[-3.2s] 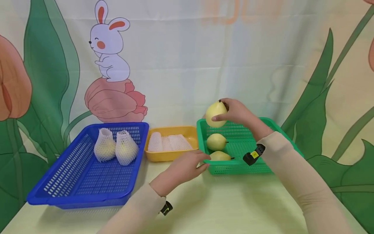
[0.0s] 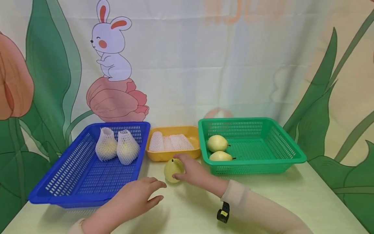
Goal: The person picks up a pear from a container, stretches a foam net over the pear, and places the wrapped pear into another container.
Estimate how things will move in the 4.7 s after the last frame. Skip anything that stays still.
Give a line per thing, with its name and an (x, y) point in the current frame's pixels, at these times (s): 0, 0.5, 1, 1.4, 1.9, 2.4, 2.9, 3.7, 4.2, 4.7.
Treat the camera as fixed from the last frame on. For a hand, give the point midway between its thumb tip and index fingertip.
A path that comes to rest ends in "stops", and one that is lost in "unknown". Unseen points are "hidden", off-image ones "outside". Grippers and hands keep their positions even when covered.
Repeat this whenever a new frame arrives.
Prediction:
white foam net: (181, 142) (181, 142) (181, 142) (181, 142) (181, 142) (181, 142) (181, 142) (182, 138) (176, 128) (180, 119)
left hand: (163, 184) (164, 169) (169, 149) (174, 133) (175, 128) (174, 136) (175, 141) (173, 137) (168, 126) (170, 118)
right hand: (171, 161) (175, 172) (172, 188) (171, 195) (170, 200) (171, 200) (172, 200) (172, 199) (169, 201) (174, 178)

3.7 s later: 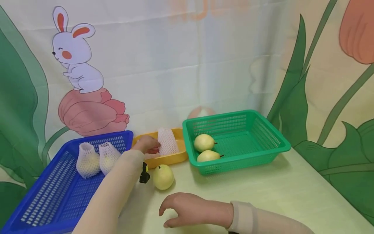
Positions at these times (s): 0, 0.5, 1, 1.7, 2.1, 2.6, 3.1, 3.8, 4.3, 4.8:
white foam net: (168, 142) (160, 133) (162, 124) (161, 143) (160, 148) (161, 150) (157, 150) (158, 164) (161, 165) (162, 170)
left hand: (159, 141) (152, 131) (152, 123) (151, 139) (153, 143) (157, 150) (147, 151) (146, 170) (150, 171) (153, 180)
right hand: (162, 209) (158, 211) (161, 187) (171, 160) (166, 155) (162, 149) (170, 147) (165, 166) (165, 168) (168, 174)

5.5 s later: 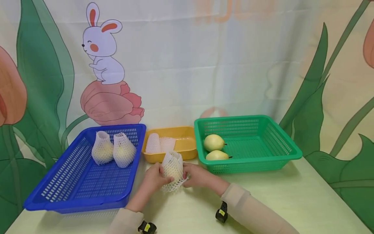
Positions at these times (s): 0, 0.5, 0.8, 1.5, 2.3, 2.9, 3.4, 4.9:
yellow pear: (173, 170) (173, 169) (173, 169) (173, 169) (176, 168) (176, 157) (170, 145) (131, 131)
white foam net: (173, 172) (173, 172) (173, 172) (174, 173) (176, 171) (176, 161) (170, 150) (131, 135)
left hand: (166, 171) (166, 166) (166, 166) (171, 159) (173, 160) (172, 150) (166, 141) (134, 126)
right hand: (182, 175) (181, 176) (182, 176) (185, 184) (188, 188) (187, 188) (181, 182) (136, 182)

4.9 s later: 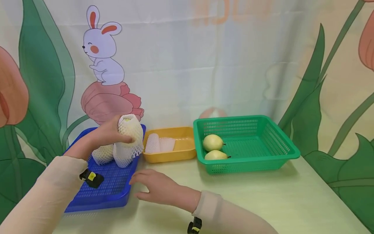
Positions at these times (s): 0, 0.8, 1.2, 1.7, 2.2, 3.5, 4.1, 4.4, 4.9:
yellow pear: (131, 131) (110, 135) (112, 150) (120, 159) (124, 160) (120, 167) stops
white foam net: (130, 135) (110, 139) (111, 155) (118, 163) (123, 163) (115, 170) stops
left hand: (134, 126) (116, 131) (117, 145) (125, 152) (128, 155) (126, 143) (139, 130) (142, 133) (148, 137)
right hand: (136, 181) (119, 189) (119, 190) (119, 190) (120, 190) (120, 191) (125, 186) (131, 178) (150, 161)

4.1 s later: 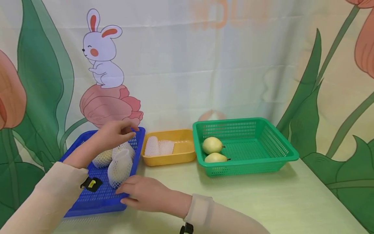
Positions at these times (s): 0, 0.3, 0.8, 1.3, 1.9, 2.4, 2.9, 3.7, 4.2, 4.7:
left hand: (139, 132) (142, 135) (148, 140) (155, 143) (168, 146) (179, 149) (193, 156) (203, 162) stops
right hand: (124, 189) (131, 181) (150, 163) (174, 152) (193, 137) (200, 126) (204, 121) (212, 132) (210, 141) (206, 138)

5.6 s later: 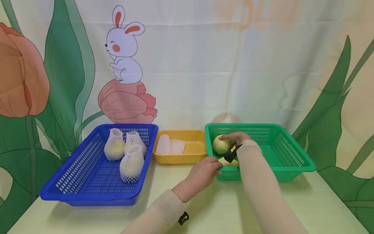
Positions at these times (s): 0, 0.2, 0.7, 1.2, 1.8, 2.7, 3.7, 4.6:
yellow pear: (221, 144) (224, 143) (229, 138) (236, 131) (225, 128) (192, 153) (182, 176) (181, 176)
left hand: (214, 164) (214, 164) (214, 164) (216, 162) (205, 165) (180, 182) (176, 198) (174, 193)
right hand: (216, 136) (218, 135) (222, 131) (226, 124) (215, 122) (186, 144) (177, 165) (177, 163)

